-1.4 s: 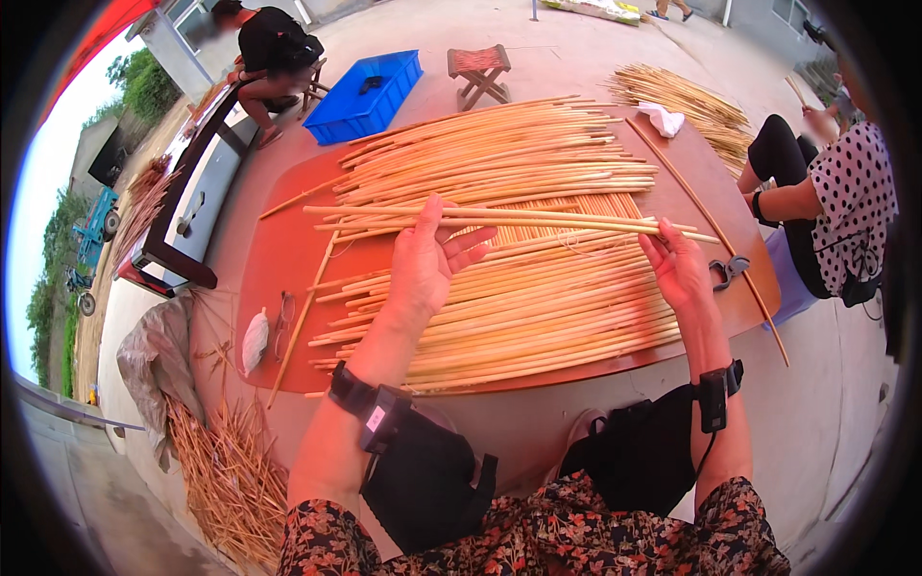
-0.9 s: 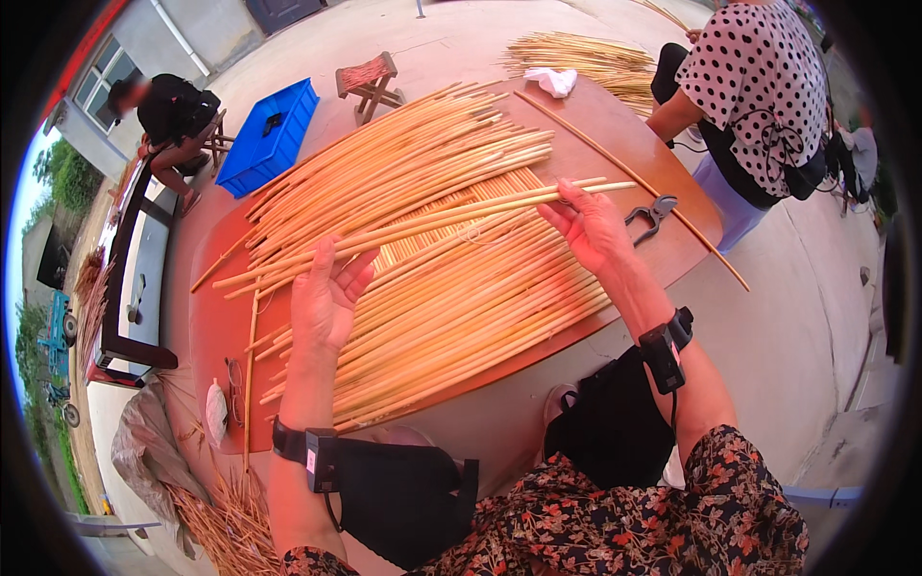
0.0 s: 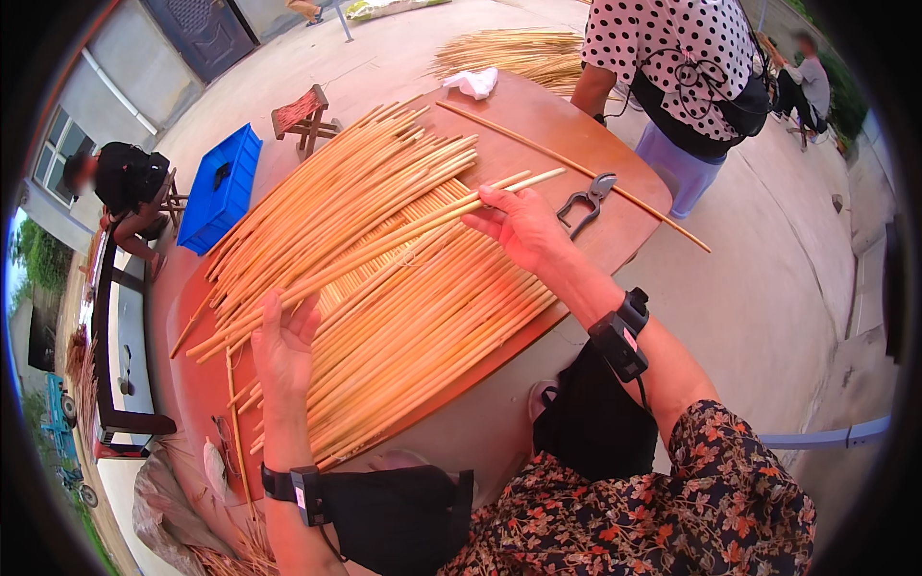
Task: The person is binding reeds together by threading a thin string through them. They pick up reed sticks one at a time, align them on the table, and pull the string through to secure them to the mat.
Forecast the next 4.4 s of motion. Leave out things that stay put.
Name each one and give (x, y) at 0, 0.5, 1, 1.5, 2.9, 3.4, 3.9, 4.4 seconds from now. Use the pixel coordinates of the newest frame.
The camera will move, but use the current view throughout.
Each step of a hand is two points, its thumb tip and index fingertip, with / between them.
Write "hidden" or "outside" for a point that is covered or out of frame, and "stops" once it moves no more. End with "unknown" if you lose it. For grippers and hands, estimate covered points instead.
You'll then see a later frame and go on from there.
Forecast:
pair of long pale reed sticks: (370, 251) (360, 258) (346, 270) (339, 279) (357, 276) (367, 267) (368, 267) (375, 263)
left hand: (271, 298)/(280, 288) (278, 296)/(284, 286) (300, 295)/(300, 284) (315, 290)/(314, 278) (329, 291)/(325, 279) stops
right hand: (483, 186)/(482, 186) (489, 186)/(486, 185) (489, 185)/(485, 190) (485, 189)/(484, 192) (476, 201)/(479, 198) (468, 202)/(471, 202) stops

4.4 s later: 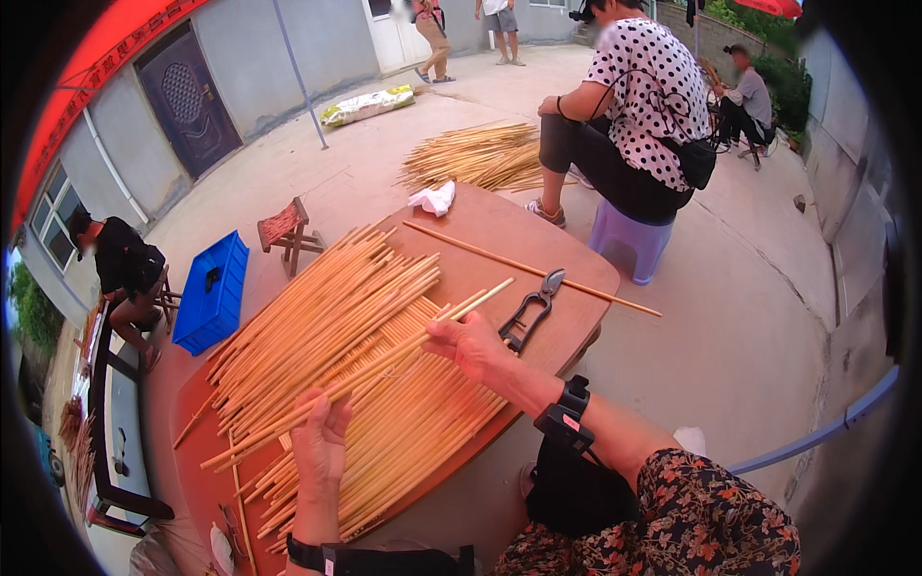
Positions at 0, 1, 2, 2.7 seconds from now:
left hand: (322, 401)/(317, 390) (313, 398)/(320, 388) (284, 401)/(299, 393) (278, 405)/(290, 399)
right hand: (429, 320)/(432, 317) (440, 314)/(447, 308) (450, 308)/(454, 302) (438, 313)/(439, 310)

